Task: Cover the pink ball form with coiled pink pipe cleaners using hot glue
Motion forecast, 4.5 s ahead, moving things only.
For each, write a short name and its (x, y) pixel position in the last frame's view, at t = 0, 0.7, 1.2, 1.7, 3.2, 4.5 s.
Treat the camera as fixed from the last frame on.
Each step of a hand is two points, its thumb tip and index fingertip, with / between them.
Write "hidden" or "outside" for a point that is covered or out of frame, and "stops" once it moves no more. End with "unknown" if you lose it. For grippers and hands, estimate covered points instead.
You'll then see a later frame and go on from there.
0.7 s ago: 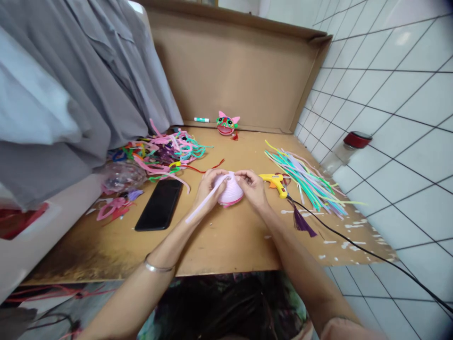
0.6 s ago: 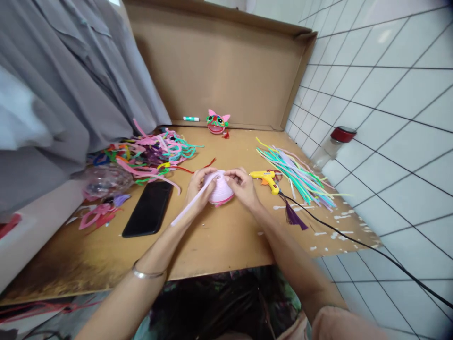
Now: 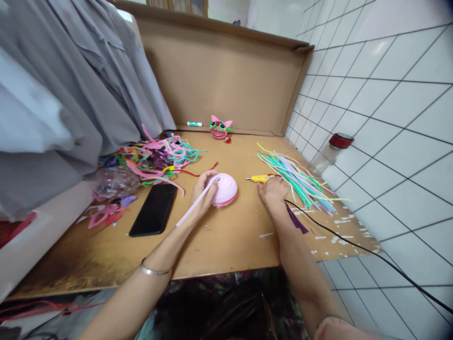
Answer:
pink pipe cleaner: (197, 201) (205, 206) (203, 204) (196, 201) (196, 202) (201, 206)
yellow hot glue gun: (263, 179) (260, 159) (252, 162) (249, 165) (253, 163) (261, 181)
right hand: (261, 183)/(272, 181) (262, 170)/(269, 162) (256, 172)/(262, 164) (253, 175)/(257, 166) (257, 173)/(260, 166) (232, 183)/(229, 184)

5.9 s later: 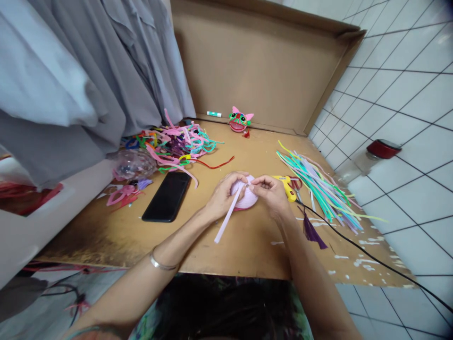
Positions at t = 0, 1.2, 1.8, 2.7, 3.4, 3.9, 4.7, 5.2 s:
pink pipe cleaner: (229, 214) (223, 208) (203, 174) (213, 170) (208, 172) (214, 162) (231, 151) (231, 152)
left hand: (247, 190)/(247, 184) (244, 186)/(239, 176) (235, 183)/(238, 176) (240, 188)/(240, 177) (241, 188)/(239, 175) (241, 186)/(239, 177) stops
right hand: (249, 187)/(252, 185) (248, 186)/(249, 174) (240, 189)/(246, 183) (241, 189)/(248, 184) (244, 187)/(250, 183) (245, 187)/(251, 183) (244, 186)/(252, 180) (242, 187)/(252, 179)

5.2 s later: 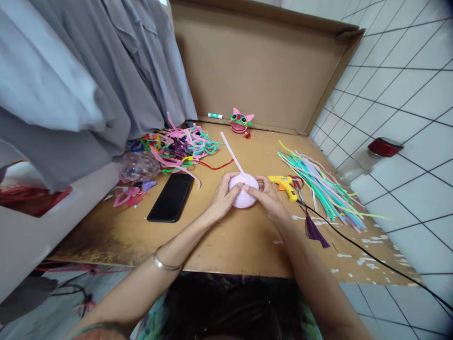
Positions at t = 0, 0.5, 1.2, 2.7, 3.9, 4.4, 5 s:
pink ball form: (243, 191) (241, 191) (240, 192) (237, 193) (236, 198) (239, 196) (240, 197)
pink pipe cleaner: (232, 153) (231, 153) (227, 153) (243, 156) (232, 159) (241, 157) (246, 158)
left hand: (241, 184)/(240, 177) (239, 185)/(239, 176) (241, 187)/(241, 177) (239, 187)/(237, 176) (239, 193)/(242, 180) (242, 188)/(237, 184) (240, 186)/(241, 188)
right hand: (244, 187)/(254, 179) (244, 188)/(251, 180) (243, 187)/(250, 181) (244, 184)/(251, 188) (243, 191)/(242, 187) (246, 189)/(248, 185) (246, 189)/(248, 186)

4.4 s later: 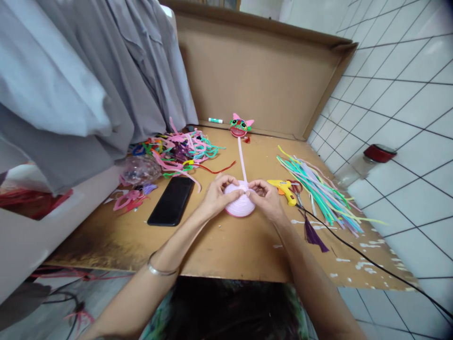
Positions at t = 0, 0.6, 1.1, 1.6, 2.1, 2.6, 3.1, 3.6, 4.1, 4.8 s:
pink pipe cleaner: (242, 161) (247, 163) (256, 163) (259, 162) (257, 161) (252, 160) (232, 162) (225, 165) (221, 170) (218, 177)

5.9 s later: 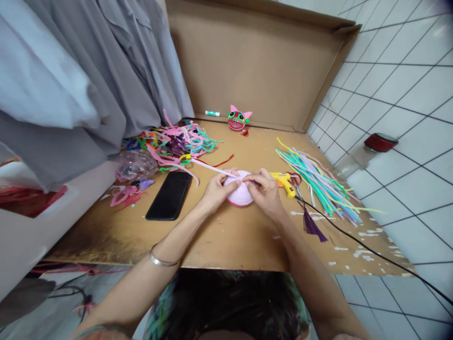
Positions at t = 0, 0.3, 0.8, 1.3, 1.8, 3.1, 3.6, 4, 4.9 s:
pink pipe cleaner: (214, 169) (214, 173) (215, 178) (213, 177) (215, 188) (257, 204) (266, 197) stops

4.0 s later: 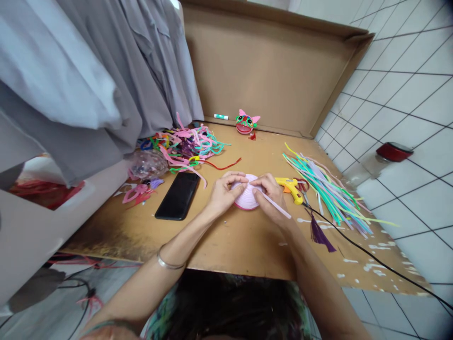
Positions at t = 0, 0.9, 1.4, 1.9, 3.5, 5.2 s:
pink pipe cleaner: (273, 203) (273, 202) (275, 202) (276, 193) (245, 165) (250, 164)
left hand: (247, 185)/(248, 183) (246, 185)/(248, 183) (248, 184)/(246, 184) (247, 186)/(244, 181) (251, 190)/(244, 174) (246, 188)/(240, 174)
right hand: (254, 190)/(250, 188) (255, 191)/(251, 190) (250, 192)/(248, 192) (251, 191)/(254, 193) (253, 185)/(244, 182) (307, 193)/(299, 186)

